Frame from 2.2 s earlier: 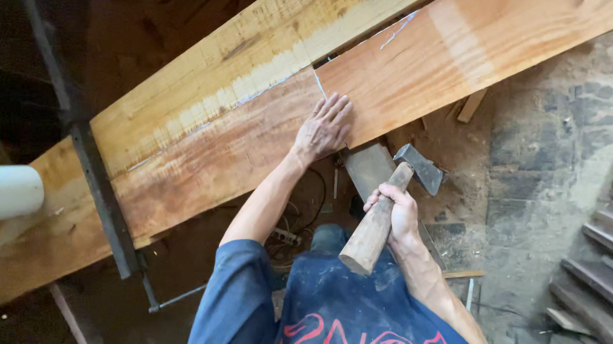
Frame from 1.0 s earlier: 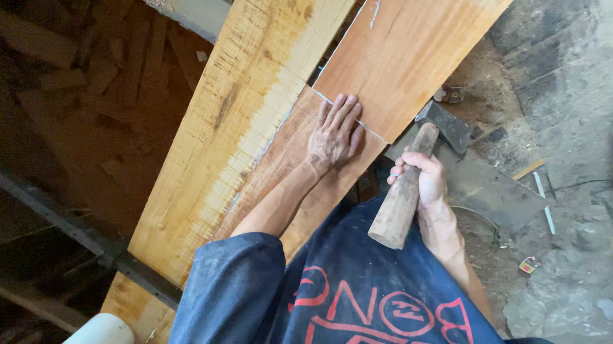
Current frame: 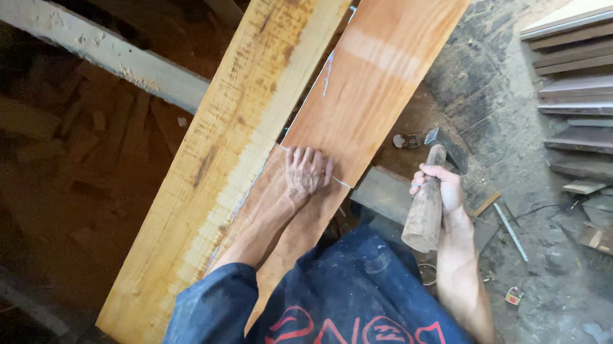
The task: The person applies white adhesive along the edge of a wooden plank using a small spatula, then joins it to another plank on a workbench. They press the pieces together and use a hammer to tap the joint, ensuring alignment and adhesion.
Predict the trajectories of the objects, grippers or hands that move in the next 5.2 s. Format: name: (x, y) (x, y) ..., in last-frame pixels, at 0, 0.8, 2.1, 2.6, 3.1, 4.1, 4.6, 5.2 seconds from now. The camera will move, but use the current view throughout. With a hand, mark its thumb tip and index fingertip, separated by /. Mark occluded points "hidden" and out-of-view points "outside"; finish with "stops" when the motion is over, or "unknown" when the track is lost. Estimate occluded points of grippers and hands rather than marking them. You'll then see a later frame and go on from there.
hatchet with wooden handle: (433, 177) (455, 125) (433, 143) (431, 133) (420, 130) (410, 137) (468, 188) (411, 166)
short reddish-orange plank: (378, 62) (396, 49) (391, 52) (389, 51) (383, 44) (380, 46) (379, 72) (373, 52)
left hand: (331, 159)/(323, 151) (367, 107)/(359, 74) (338, 102)/(336, 61) (335, 98)/(333, 62) (333, 98)/(331, 58) (330, 100)/(328, 57) (326, 120)/(321, 75) (315, 123)/(310, 80)
right hand: (427, 165)/(425, 171) (454, 116)/(448, 115) (432, 137)/(426, 135) (424, 125)/(420, 123) (417, 128)/(412, 126) (415, 135)/(413, 136) (467, 178)/(463, 176) (408, 159)/(404, 157)

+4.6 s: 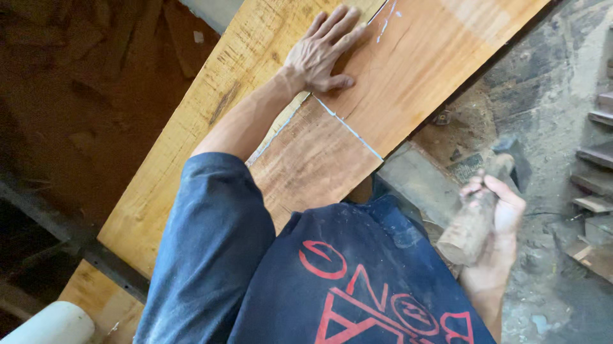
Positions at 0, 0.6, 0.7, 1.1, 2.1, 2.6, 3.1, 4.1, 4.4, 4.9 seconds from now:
hatchet with wooden handle: (487, 193) (437, 159) (455, 167) (434, 142) (500, 123) (464, 130) (440, 170) (356, 105) (346, 94) (469, 110)
short reddish-orange plank: (441, 38) (446, 9) (447, 6) outside outside stops
left hand: (356, 83)/(364, 23) (343, 84)/(349, 26) (343, 83)/(350, 25) (341, 78)/(351, 19) (362, 31)/outside (355, 28)/outside (296, 74)/(289, 42) (288, 104)/(275, 86) (289, 106)/(273, 87) (336, 60)/(296, 14)
right hand: (490, 182)/(484, 179) (437, 151)/(431, 146) (457, 156)/(451, 150) (430, 131)/(425, 126) (500, 98)/(492, 97) (463, 119)/(457, 115) (460, 151)/(454, 157) (362, 132)/(370, 110) (358, 123)/(363, 102) (460, 113)/(458, 102)

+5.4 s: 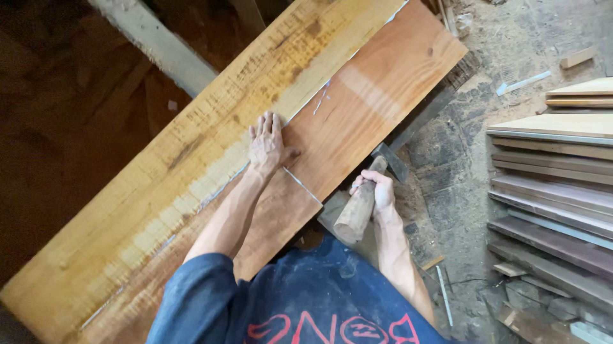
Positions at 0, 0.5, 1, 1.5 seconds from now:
hatchet with wooden handle: (371, 183) (307, 218) (229, 246) (209, 253)
left hand: (298, 154)/(273, 115) (243, 207)/(229, 200) (204, 269)/(204, 281) (221, 269)/(222, 273)
right hand: (368, 174)/(365, 179) (295, 233)/(298, 225) (236, 264)/(237, 247) (264, 266)/(257, 247)

